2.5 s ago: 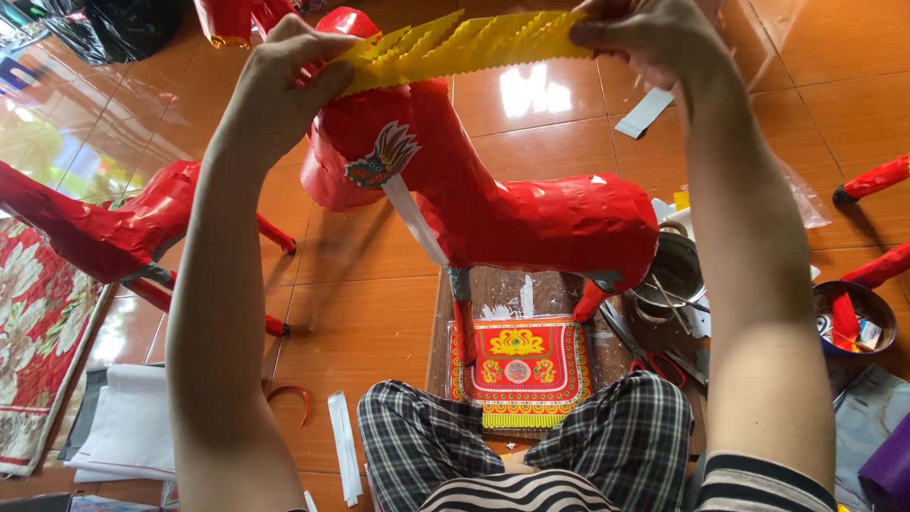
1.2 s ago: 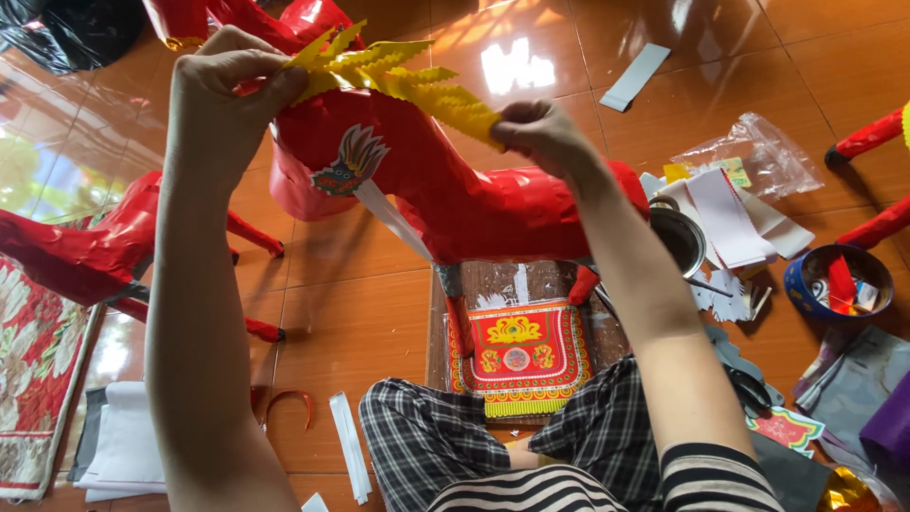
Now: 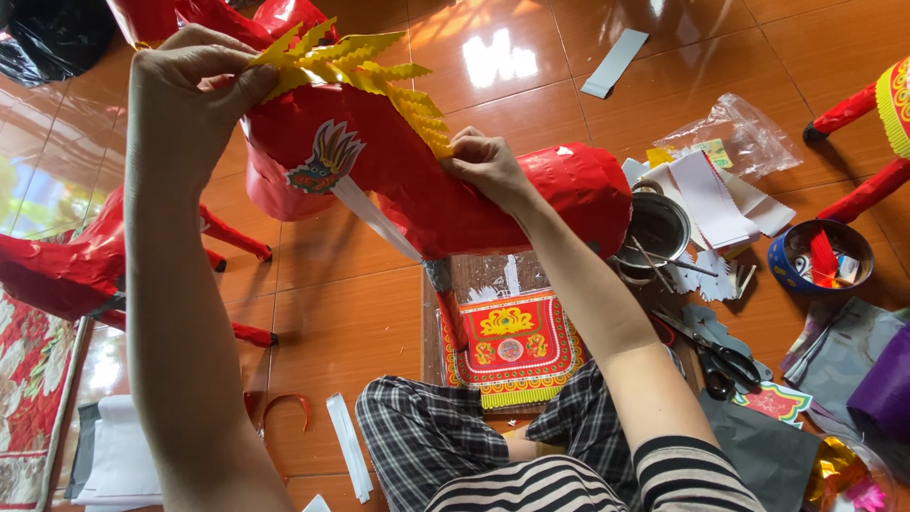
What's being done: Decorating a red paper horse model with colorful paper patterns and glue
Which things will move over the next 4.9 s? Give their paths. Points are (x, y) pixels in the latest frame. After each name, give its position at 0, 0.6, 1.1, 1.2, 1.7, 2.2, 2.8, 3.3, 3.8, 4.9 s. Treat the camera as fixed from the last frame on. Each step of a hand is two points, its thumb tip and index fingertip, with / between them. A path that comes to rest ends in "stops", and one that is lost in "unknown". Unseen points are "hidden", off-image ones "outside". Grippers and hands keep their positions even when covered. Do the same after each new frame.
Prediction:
yellow fringed paper mane: (373, 78) (366, 64) (377, 62) (382, 66) (425, 104) hidden hidden hidden hidden hidden
black-handled scissors: (718, 363) (718, 363) (718, 363) (718, 363) (718, 363) (718, 363) (718, 363) (774, 305) (806, 326) (816, 311)
grey scalloped paper cutout: (708, 327) (708, 327) (708, 327) (708, 327) (708, 327) (708, 327) (708, 327) (708, 327) (708, 327) (864, 285)
right hand: (443, 163)/(442, 159) (430, 138)/(435, 90) (458, 166)/(466, 125) (504, 192)/(510, 157) (592, 377)/(584, 372) (640, 400)/(642, 399) (690, 327)/(684, 328) (759, 336)/(762, 314) (786, 337)/(778, 319) (794, 330)/(796, 318)

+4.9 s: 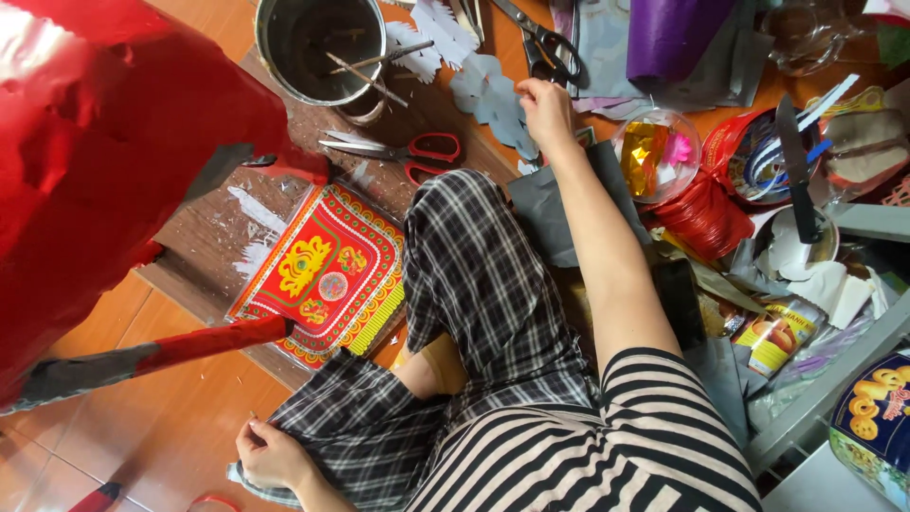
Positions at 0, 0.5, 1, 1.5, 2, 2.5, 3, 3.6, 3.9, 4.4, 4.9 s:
grey scalloped paper cutout: (491, 97) (537, 70) (360, 258) (333, 295) (331, 303) (340, 300) (310, 276) (300, 269) (295, 269) (298, 278) (302, 273)
red and yellow patterned saddle paper: (324, 279) (324, 279) (324, 279) (324, 279) (324, 279) (324, 279) (324, 279) (324, 279) (324, 279) (305, 280) (310, 275)
left hand: (248, 422)/(252, 423) (264, 413)/(263, 410) (298, 382)/(290, 373) (341, 304)/(324, 278) (335, 295)/(320, 269) (324, 292)/(315, 266) (346, 313)/(336, 278) (365, 317)/(350, 291) (367, 310)/(346, 290) (373, 308)/(358, 305) (365, 305)/(363, 304)
right hand: (524, 101)/(519, 87) (553, 94)/(548, 84) (378, 249)/(367, 236) (360, 290)/(346, 270) (350, 309)/(341, 290) (386, 340)/(367, 325) (346, 241)/(354, 237) (304, 252)/(285, 245) (314, 206)/(298, 186) (320, 215)/(314, 208) (325, 210)/(322, 181)

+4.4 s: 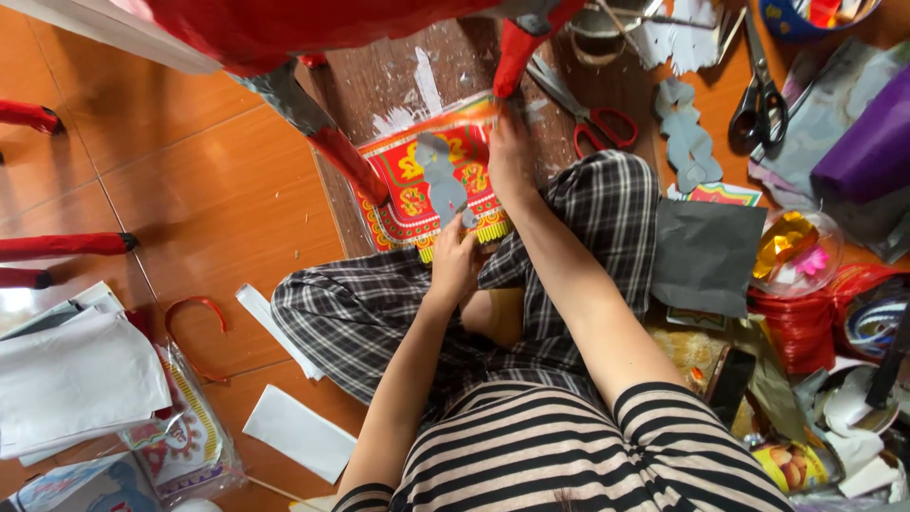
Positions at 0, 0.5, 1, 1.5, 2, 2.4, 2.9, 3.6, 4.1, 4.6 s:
grey scalloped paper cutout: (441, 178) (445, 174) (445, 176) (473, 216) (470, 240) (465, 242) (519, 207) (525, 194) (533, 177) (482, 142)
red and yellow patterned saddle paper: (438, 182) (445, 182) (440, 180) (462, 192) (481, 233) (472, 249) (514, 239) (545, 300) (549, 214) (485, 168)
left hand: (484, 248)/(474, 236) (476, 240)/(474, 238) (476, 251)/(472, 234) (462, 221)/(452, 196) (444, 212)/(445, 211) (438, 242)/(442, 236) (435, 256)/(428, 266) (504, 295)/(495, 262) (349, 163)/(353, 172) (282, 170)/(296, 190)
right hand: (493, 132)/(493, 123) (502, 131)/(522, 103) (492, 138)/(494, 136) (483, 214)/(483, 211) (511, 198)/(514, 192) (507, 213)/(514, 217) (500, 258)/(504, 234) (578, 271)/(573, 274) (743, 115)/(747, 108) (669, 23)/(663, 45)

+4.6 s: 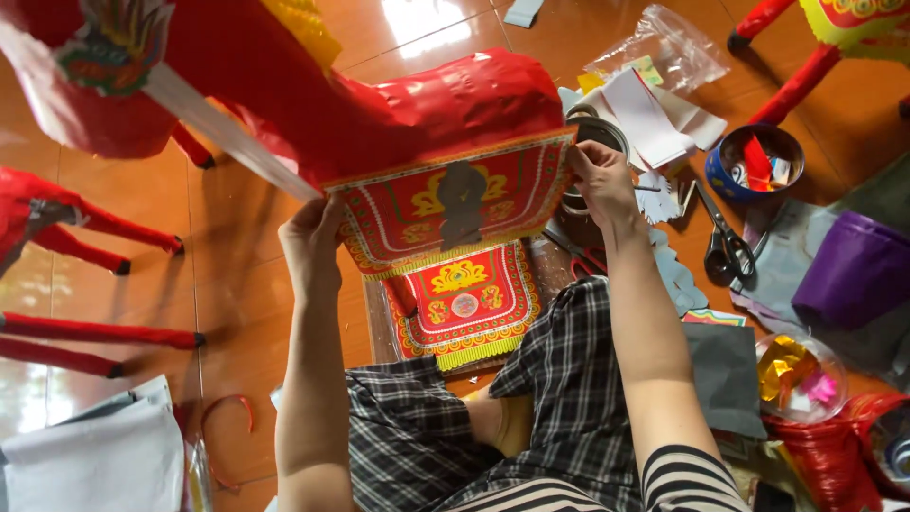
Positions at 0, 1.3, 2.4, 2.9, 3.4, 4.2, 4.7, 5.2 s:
red paper horse model: (377, 128) (377, 128) (377, 128) (396, 124) (385, 123) (405, 124) stops
red and yellow patterned saddle paper: (455, 203) (497, 163) (439, 180) (362, 200) (373, 176) (429, 175) (446, 168) (441, 171)
left hand: (341, 193)/(344, 210) (491, 109)/(453, 85) (489, 102)/(478, 41) (386, 187)/(285, 144) (380, 174)/(282, 117) (401, 270)/(392, 255) (402, 269)/(394, 263) (403, 275)/(396, 262)
right hand: (563, 144)/(564, 156) (563, 130)/(567, 126) (580, 123)/(584, 105) (479, 193)/(475, 166) (525, 162)/(526, 138) (551, 264)/(552, 265) (550, 223)/(561, 197) (566, 240)/(573, 218)

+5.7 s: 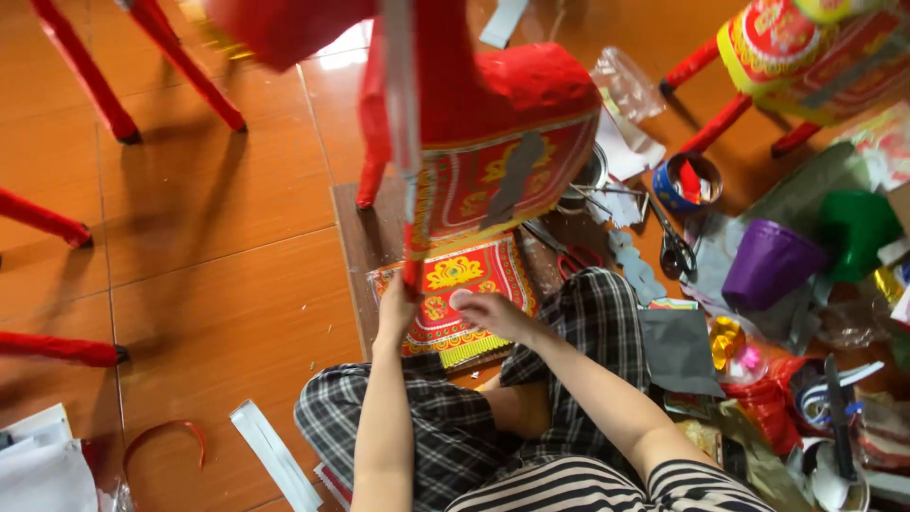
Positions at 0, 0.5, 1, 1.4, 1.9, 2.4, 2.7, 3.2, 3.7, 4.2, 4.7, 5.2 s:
red paper horse model: (462, 107) (536, 100) (509, 94) (493, 124) (403, 174) (404, 178) (389, 188) (369, 173) (406, 142) (418, 134) (411, 140) (388, 173)
wooden glue stick: hidden hidden hidden hidden hidden hidden hidden (565, 175) (585, 161) (606, 24) (636, 25) (582, 165)
left hand: (427, 299)/(409, 269) (463, 310)/(450, 275) (430, 285)/(420, 266) (355, 290)/(344, 281) (387, 295)/(375, 288) (385, 290)/(381, 287) (384, 288)/(378, 282) (387, 294)/(372, 284) (398, 276)/(365, 255) (395, 262)/(366, 246) (390, 262)/(366, 254) (380, 287)/(349, 272)
right hand: (468, 310)/(455, 301) (407, 124)/(450, 110) (407, 136)/(416, 147) (409, 226)/(409, 225) (514, 202)/(487, 163) (494, 187)/(496, 158) (530, 185)/(523, 151) (580, 202)/(574, 193) (591, 204)/(578, 195) (617, 158)/(596, 144) (613, 149)/(612, 131) (601, 198)/(596, 190)

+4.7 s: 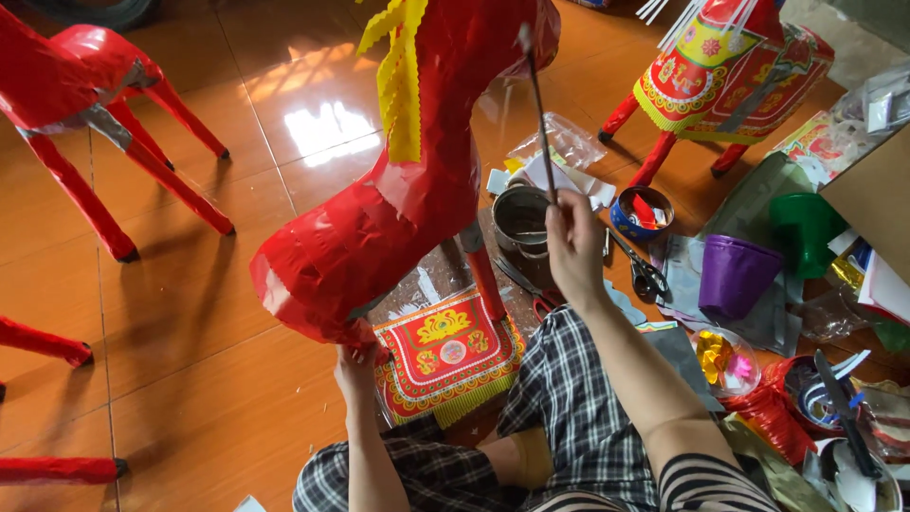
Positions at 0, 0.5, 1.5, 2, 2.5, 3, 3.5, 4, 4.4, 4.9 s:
red paper horse model: (384, 228) (367, 260) (330, 258) (371, 247) (417, 225) (431, 223) (402, 229) (380, 246) (375, 245) (345, 264)
wooden glue stick: (540, 117) (538, 224) (504, 270) (493, 276) (336, 368) (371, 360) (408, 351) (377, 342) (494, 265) (500, 256)
left hand: (379, 341)/(356, 337) (373, 367)/(341, 358) (345, 420)/(330, 408) (367, 381)/(336, 375) (378, 372)/(352, 371) (381, 376)/(354, 371) (376, 370)/(346, 364) (375, 369)/(345, 360) (373, 367)/(347, 358) (367, 367)/(349, 367)
right hand: (547, 209)/(544, 195) (560, 249)/(555, 243) (523, 277)/(514, 269) (512, 323)/(501, 315) (383, 386)/(375, 386) (470, 337)/(467, 331) (424, 360)/(417, 359) (417, 366)/(413, 361) (497, 305)/(489, 298) (499, 280)/(494, 274)

